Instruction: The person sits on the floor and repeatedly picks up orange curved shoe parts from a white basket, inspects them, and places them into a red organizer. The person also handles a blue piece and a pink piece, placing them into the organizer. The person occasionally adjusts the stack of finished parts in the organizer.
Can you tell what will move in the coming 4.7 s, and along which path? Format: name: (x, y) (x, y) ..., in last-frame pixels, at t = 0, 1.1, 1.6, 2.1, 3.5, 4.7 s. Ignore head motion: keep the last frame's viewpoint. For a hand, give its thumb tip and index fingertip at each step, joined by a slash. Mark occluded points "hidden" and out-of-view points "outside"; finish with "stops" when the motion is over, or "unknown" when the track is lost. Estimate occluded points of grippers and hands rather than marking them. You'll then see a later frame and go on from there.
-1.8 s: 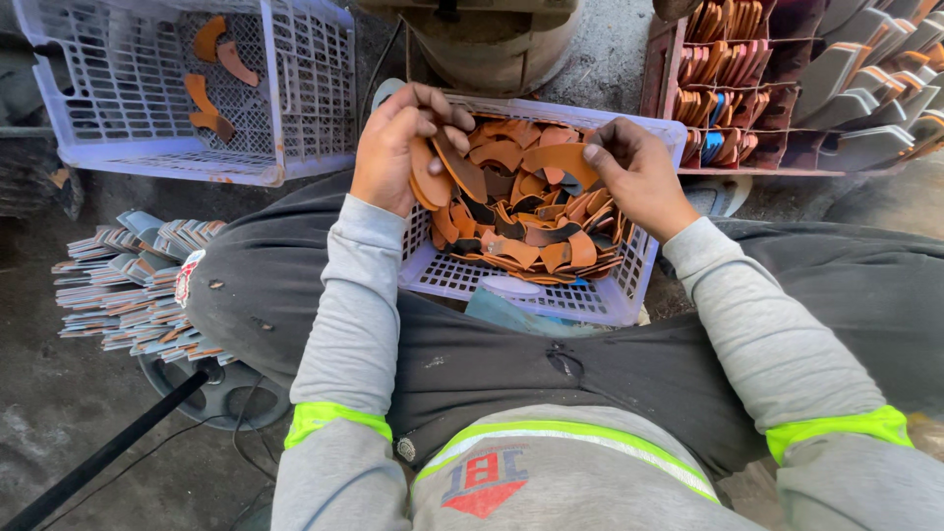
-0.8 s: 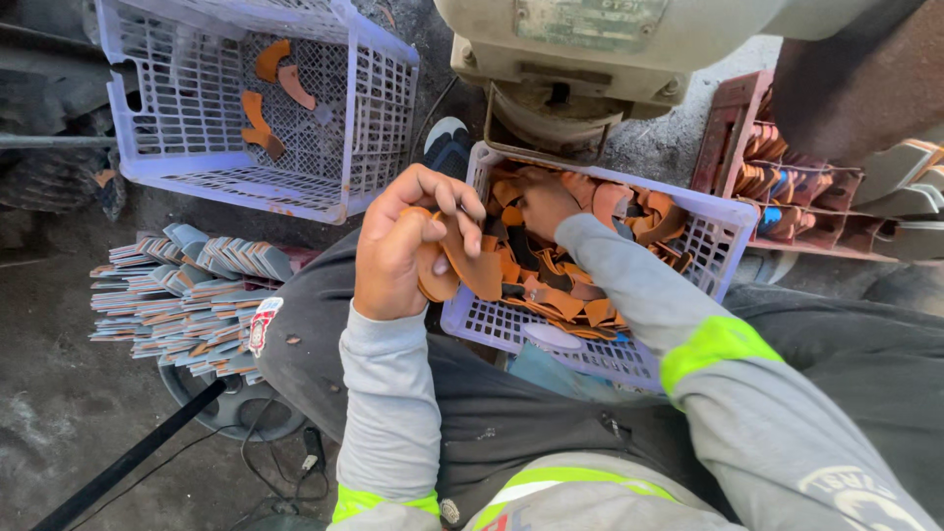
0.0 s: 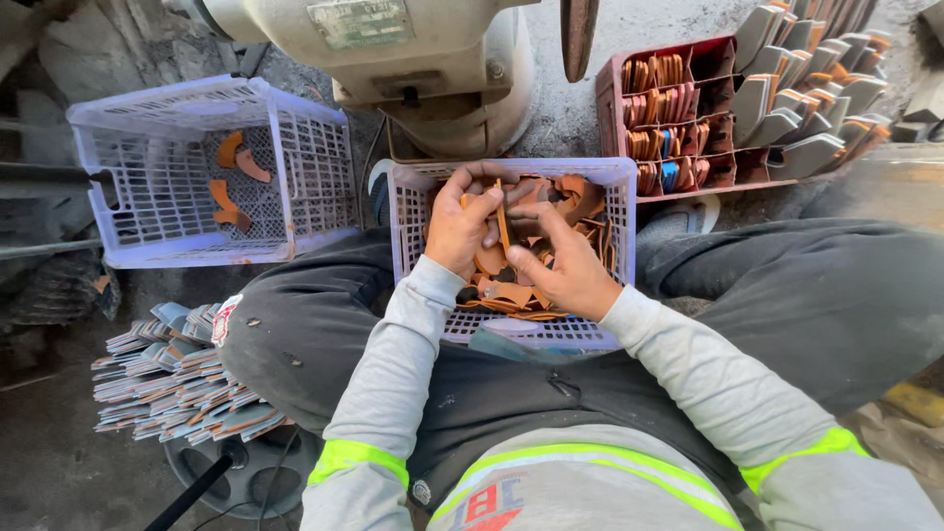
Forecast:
stack of orange curved shoe parts: (500, 221) (533, 205) (527, 201) (525, 193) (501, 217) (527, 206)
left hand: (498, 189)/(501, 174) (507, 172)/(514, 161) (505, 174)/(518, 159) (497, 166)/(508, 153) (483, 171)/(500, 166) (500, 169)/(517, 157)
right hand: (513, 254)/(514, 215) (553, 222)/(540, 201) (537, 241)/(538, 204) (546, 230)/(544, 190) (562, 215)/(563, 196) (558, 235)/(533, 201)

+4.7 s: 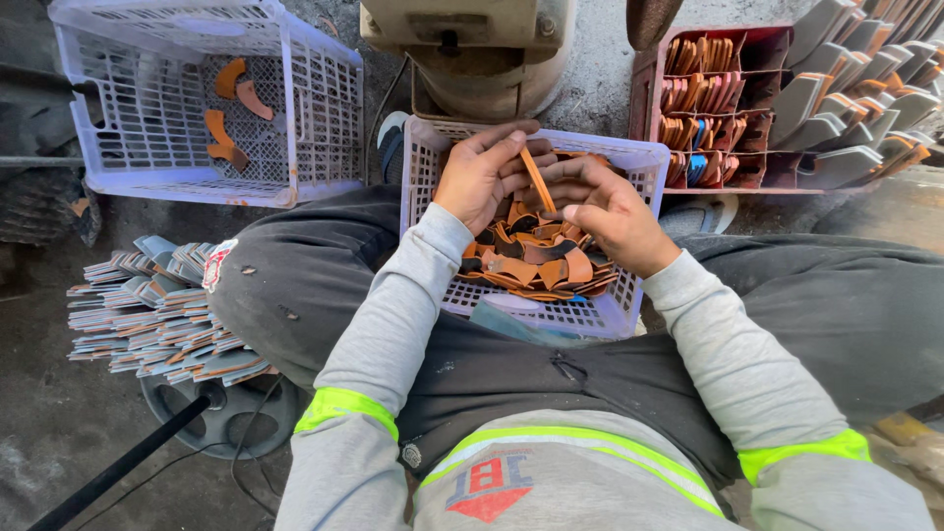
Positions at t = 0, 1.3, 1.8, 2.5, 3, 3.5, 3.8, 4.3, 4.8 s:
stack of orange curved shoe parts: (537, 178) (557, 150) (566, 157) (583, 156) (617, 153) (576, 165) (566, 172) (563, 182) (567, 156)
left hand: (514, 136)/(532, 126) (561, 180)/(564, 140) (554, 176)/(554, 119) (549, 164)/(553, 157) (535, 150)/(542, 146) (556, 171)/(567, 166) (550, 162)/(565, 185) (556, 169)/(575, 184) (564, 184)/(555, 140)
right hand: (566, 213)/(545, 175) (563, 194)/(574, 158) (594, 159)/(593, 155) (593, 151)/(591, 146) (641, 121)/(639, 112) (600, 144)/(588, 122) (600, 141)/(596, 152) (591, 144)/(591, 149) (585, 159)/(590, 143)

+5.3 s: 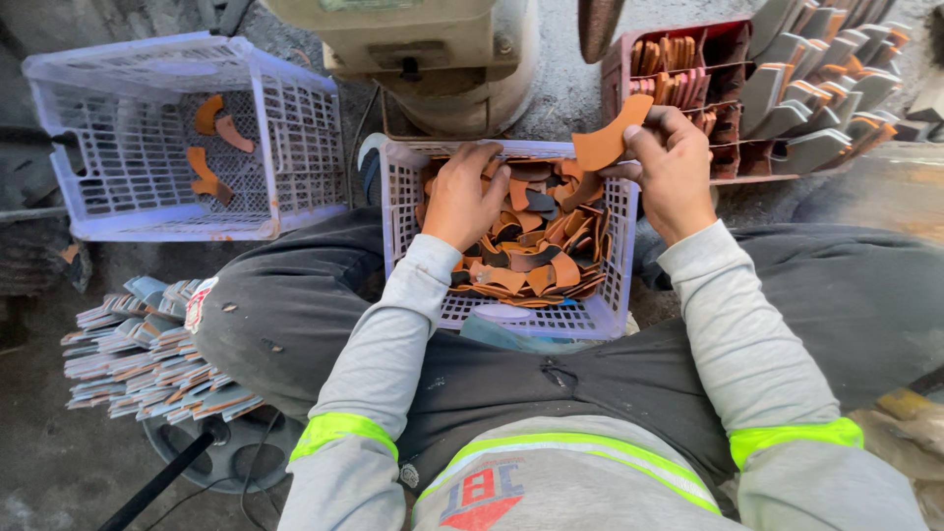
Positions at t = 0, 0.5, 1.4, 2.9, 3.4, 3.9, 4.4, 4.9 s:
stack of orange curved shoe parts: (611, 137) (646, 128) (774, 112) hidden hidden hidden hidden hidden
left hand: (504, 169)/(497, 146) (515, 202)/(512, 171) (504, 214)/(504, 184) (503, 210)/(508, 171) (421, 158)/(425, 146) (450, 219)/(438, 181) (479, 228)/(451, 213) (477, 252)/(474, 224)
right hand: (630, 128)/(625, 117) (669, 119)/(645, 119) (795, 103)/(804, 89) (715, 105)/(723, 102) (694, 131)/(695, 124) (564, 249)/(565, 230) (560, 244)/(560, 223) (534, 270)/(519, 228)

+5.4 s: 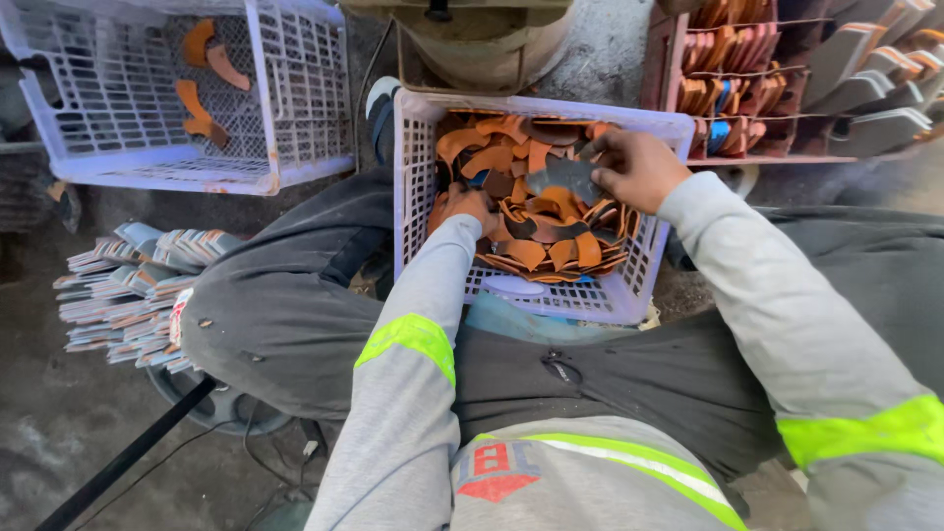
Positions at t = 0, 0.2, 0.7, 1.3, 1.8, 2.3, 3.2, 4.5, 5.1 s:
dark-faced curved shoe parts with orange edges: (568, 174) (592, 172) (607, 162) (599, 148) (569, 159) (507, 166) (431, 167) (524, 178) (521, 191)
left hand: (499, 217)/(490, 202) (497, 218)/(503, 208) (496, 215)/(493, 207) (521, 199)/(513, 177) (566, 197)/(553, 151) (492, 148)/(474, 110) (419, 141)/(431, 101) (512, 160)/(529, 130) (499, 151)/(512, 132)
right hand: (597, 174)/(596, 151) (620, 191)/(619, 173) (619, 184)/(634, 170) (608, 169)/(621, 156) (575, 183)/(588, 159) (552, 197)/(555, 174) (471, 207)/(470, 197) (533, 212)/(529, 162) (536, 229)/(525, 158)

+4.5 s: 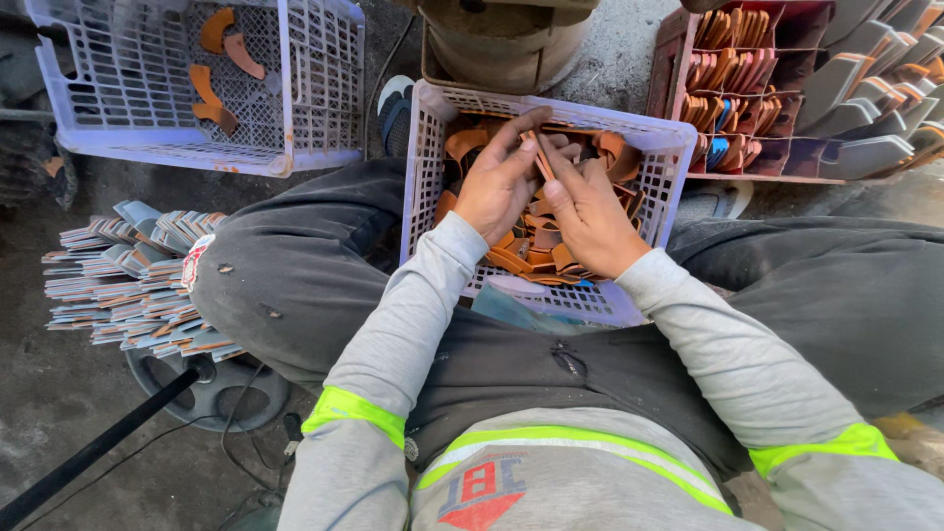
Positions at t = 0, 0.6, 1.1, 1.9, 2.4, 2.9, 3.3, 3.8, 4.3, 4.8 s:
dark-faced curved shoe parts with orange edges: (541, 158) (540, 167) (543, 175) (550, 143) (545, 138) (554, 131) (550, 150) (540, 171) (541, 170) (553, 167)
left hand: (531, 139)/(548, 113) (519, 129)/(532, 113) (522, 130)/(535, 118) (560, 162)/(556, 113) (550, 152)/(552, 117) (532, 132)/(540, 108) (512, 126)/(529, 121) (517, 147)/(542, 157) (517, 140)/(537, 148) (544, 166)/(560, 125)
right hand: (549, 191)/(546, 144) (554, 203)/(545, 136) (550, 207)/(543, 150) (582, 174)/(585, 160) (572, 182)/(593, 135) (587, 158)/(605, 141) (565, 177)/(572, 146) (555, 198)/(562, 166) (561, 190)/(564, 166) (570, 178)/(562, 164)

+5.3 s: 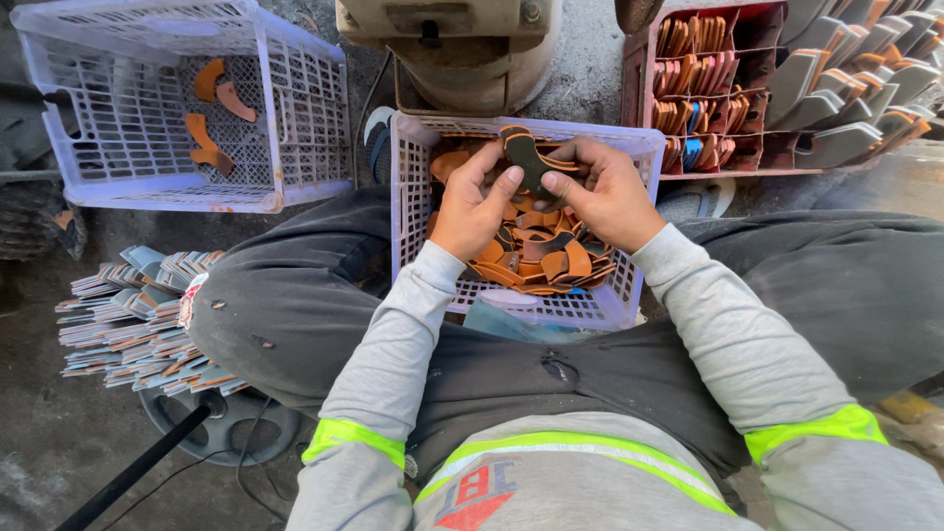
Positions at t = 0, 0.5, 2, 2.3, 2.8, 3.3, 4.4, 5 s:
dark-faced curved shoe parts with orange edges: (531, 162) (525, 162) (528, 187) (523, 179) (609, 192) (764, 136) hidden hidden
left hand: (519, 172)/(525, 144) (501, 159)/(520, 147) (511, 182)/(530, 152) (521, 174)/(513, 142) (603, 219)/(600, 157) (545, 183)/(531, 140) (441, 159)/(437, 151) (547, 232)/(525, 183)
right hand: (547, 179)/(544, 165) (548, 179)/(545, 161) (549, 200)/(531, 202) (550, 198)/(562, 173) (613, 185)/(625, 180) (780, 122)/(795, 125) (741, 146)/(754, 137) (568, 178)/(568, 169)

